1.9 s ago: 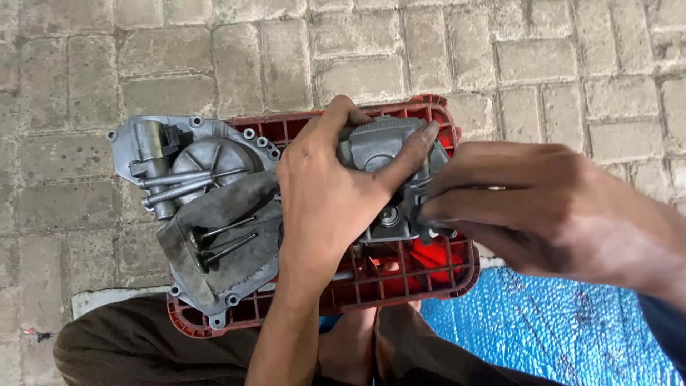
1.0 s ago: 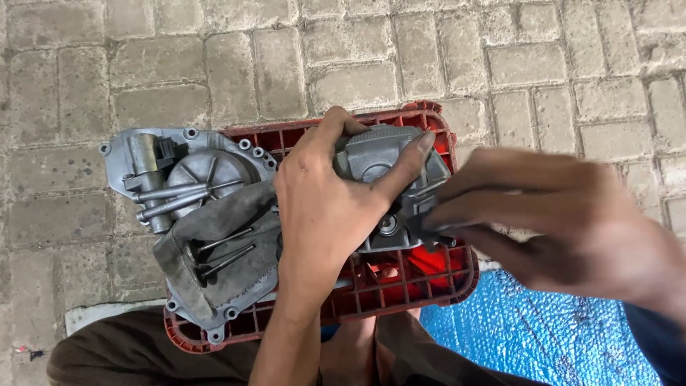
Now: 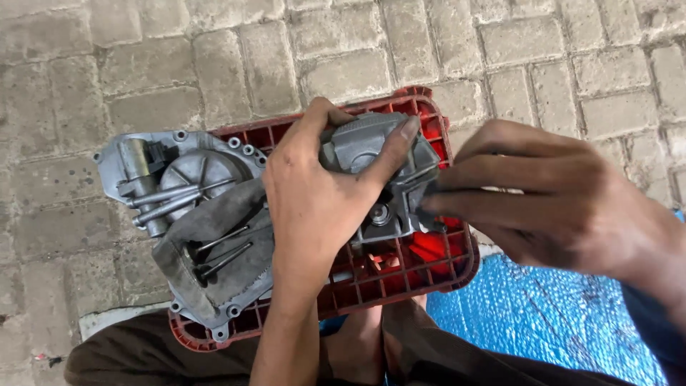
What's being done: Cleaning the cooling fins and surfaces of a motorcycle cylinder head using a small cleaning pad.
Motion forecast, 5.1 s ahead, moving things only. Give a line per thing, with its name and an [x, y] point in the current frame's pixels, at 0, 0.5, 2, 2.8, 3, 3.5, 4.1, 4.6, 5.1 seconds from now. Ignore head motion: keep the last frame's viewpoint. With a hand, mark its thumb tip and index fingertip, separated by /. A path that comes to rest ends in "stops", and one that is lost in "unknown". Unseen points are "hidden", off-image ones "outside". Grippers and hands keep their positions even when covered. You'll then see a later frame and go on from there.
small dark cleaning pad: [423, 206] [420, 201] [435, 190] [473, 195] [445, 195] [446, 220] [449, 203] [445, 243] [442, 208]
right hand: [465, 216]/[438, 214] [468, 191]/[436, 201] [450, 174]/[439, 179] [483, 215]/[494, 209] [454, 215]/[460, 202] [454, 241]/[456, 232] [465, 215]/[465, 217] [453, 253]/[455, 245] [450, 228]/[458, 213]

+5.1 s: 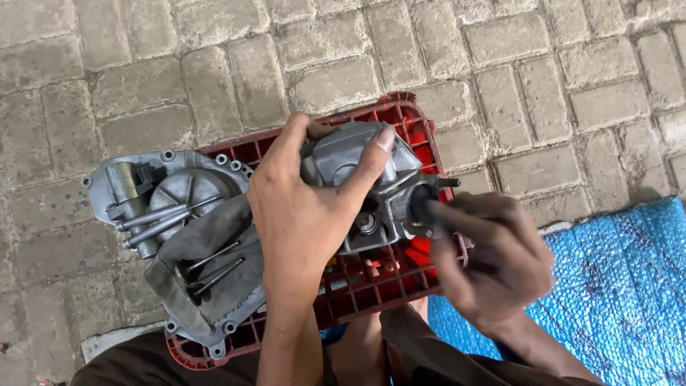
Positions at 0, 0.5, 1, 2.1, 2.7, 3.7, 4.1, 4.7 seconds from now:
grey metal cylinder head: [359, 188] [362, 187] [361, 186] [371, 185] [372, 167] [363, 199] [361, 195] [358, 194]
small dark cleaning pad: [428, 208] [384, 256] [373, 254] [449, 215] [439, 217] [437, 191] [427, 197] [424, 199]
left hand: [391, 147]/[340, 139] [393, 145]/[338, 145] [391, 142]/[337, 141] [369, 249]/[347, 123] [381, 221]/[342, 120] [369, 285]/[292, 176] [355, 266]/[303, 183] [365, 267]/[303, 198]
right hand: [437, 227]/[443, 212] [381, 280]/[381, 267] [386, 256]/[391, 251] [453, 223]/[470, 213] [447, 222]/[467, 204] [435, 208]/[447, 199] [426, 211]/[436, 203] [421, 213]/[456, 219]

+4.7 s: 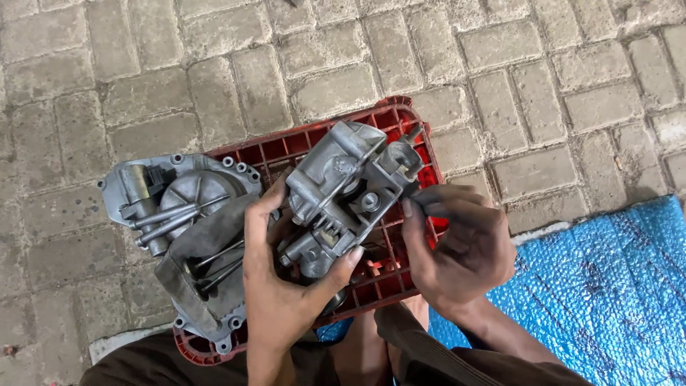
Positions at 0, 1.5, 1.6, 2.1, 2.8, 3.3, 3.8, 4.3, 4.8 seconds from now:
grey metal cylinder head: [345, 190] [347, 195] [346, 191] [350, 191] [347, 198] [347, 203] [345, 198] [356, 216] [377, 191]
small dark cleaning pad: [411, 195] [438, 180] [426, 191] [408, 195] [415, 192] [412, 197] [396, 215] [413, 214] [451, 188]
left hand: [353, 261]/[292, 194] [354, 268]/[293, 200] [353, 265]/[288, 197] [360, 260]/[309, 161] [359, 258]/[305, 169] [358, 260]/[309, 174] [357, 259]/[305, 168] [389, 281]/[341, 153] [402, 238]/[366, 131]
right hand: [409, 210]/[441, 213] [445, 196]/[452, 173] [432, 207]/[440, 198] [412, 201]/[419, 199] [415, 197]/[424, 206] [416, 207]/[425, 198] [395, 223]/[401, 226] [417, 233]/[425, 219] [452, 201]/[467, 191]

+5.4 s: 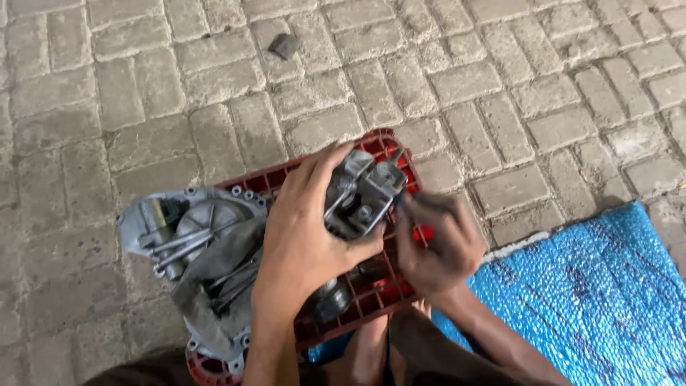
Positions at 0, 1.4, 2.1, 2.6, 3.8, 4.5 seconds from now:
grey metal cylinder head: [356, 195] [359, 194] [364, 194] [368, 191] stops
small dark cleaning pad: [401, 202] [409, 207] [409, 204] [411, 200] [400, 171] [434, 189]
left hand: [379, 240]/[349, 145] [380, 236]/[351, 143] [385, 236]/[358, 144] [387, 232]/[360, 140] [389, 228]/[359, 137] [392, 229]/[362, 136]
right hand: [403, 204]/[407, 208] [406, 212]/[405, 203] [405, 216]/[410, 206] [411, 210]/[416, 204] [429, 198]/[419, 189] [454, 181]/[449, 170]

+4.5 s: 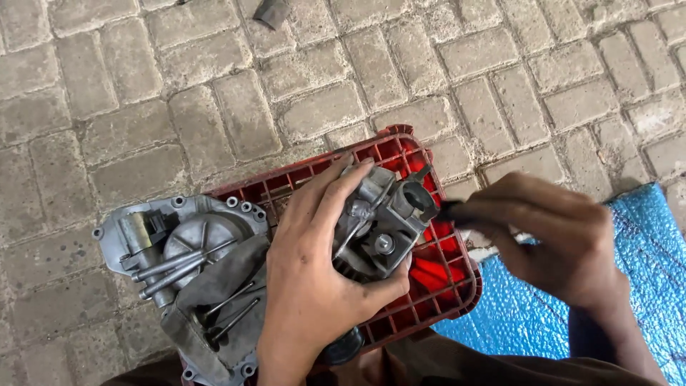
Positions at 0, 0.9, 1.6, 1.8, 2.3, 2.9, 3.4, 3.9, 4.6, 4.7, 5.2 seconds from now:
small dark cleaning pad: [448, 211] [421, 196] [449, 181] [463, 181] [432, 203] [428, 209] [429, 196] [424, 212] [434, 218] [425, 208] [423, 213]
right hand: [470, 201]/[466, 191] [434, 225]/[432, 206] [452, 191]/[454, 180] [473, 200]/[480, 188] [432, 220]/[435, 212] [432, 208]/[429, 211] [419, 204]/[426, 211] [428, 220]/[439, 215] [434, 221]/[435, 216] [423, 222]/[434, 216] [445, 230]/[437, 227]

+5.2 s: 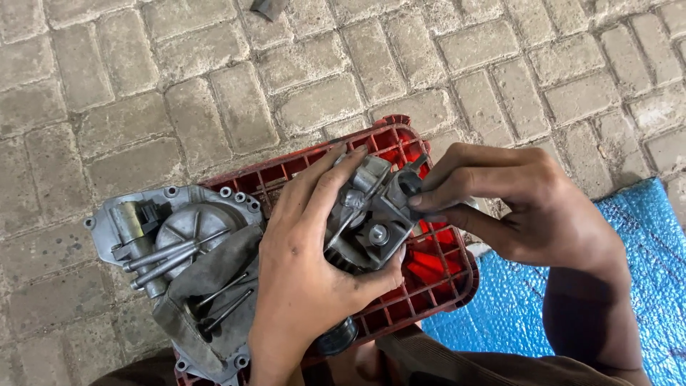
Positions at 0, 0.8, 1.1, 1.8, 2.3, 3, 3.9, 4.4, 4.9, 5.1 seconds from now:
small dark cleaning pad: [420, 204] [430, 203] [432, 202] [426, 204] [449, 173] [425, 203] [422, 218] [409, 201] [410, 209] [416, 206]
left hand: [397, 263]/[361, 153] [399, 266]/[363, 154] [401, 266]/[362, 156] [396, 274]/[364, 159] [396, 268]/[360, 159] [398, 266]/[362, 157] [402, 269]/[369, 154] [400, 278]/[368, 156] [411, 280]/[375, 157] [405, 280]/[374, 157]
right hand: [442, 221]/[434, 218] [438, 220]/[431, 197] [431, 213]/[431, 197] [432, 219]/[443, 225] [454, 183]/[460, 165] [435, 214]/[441, 210] [408, 244]/[418, 230] [391, 218]/[402, 213] [398, 258]/[415, 206] [416, 237]/[418, 225]

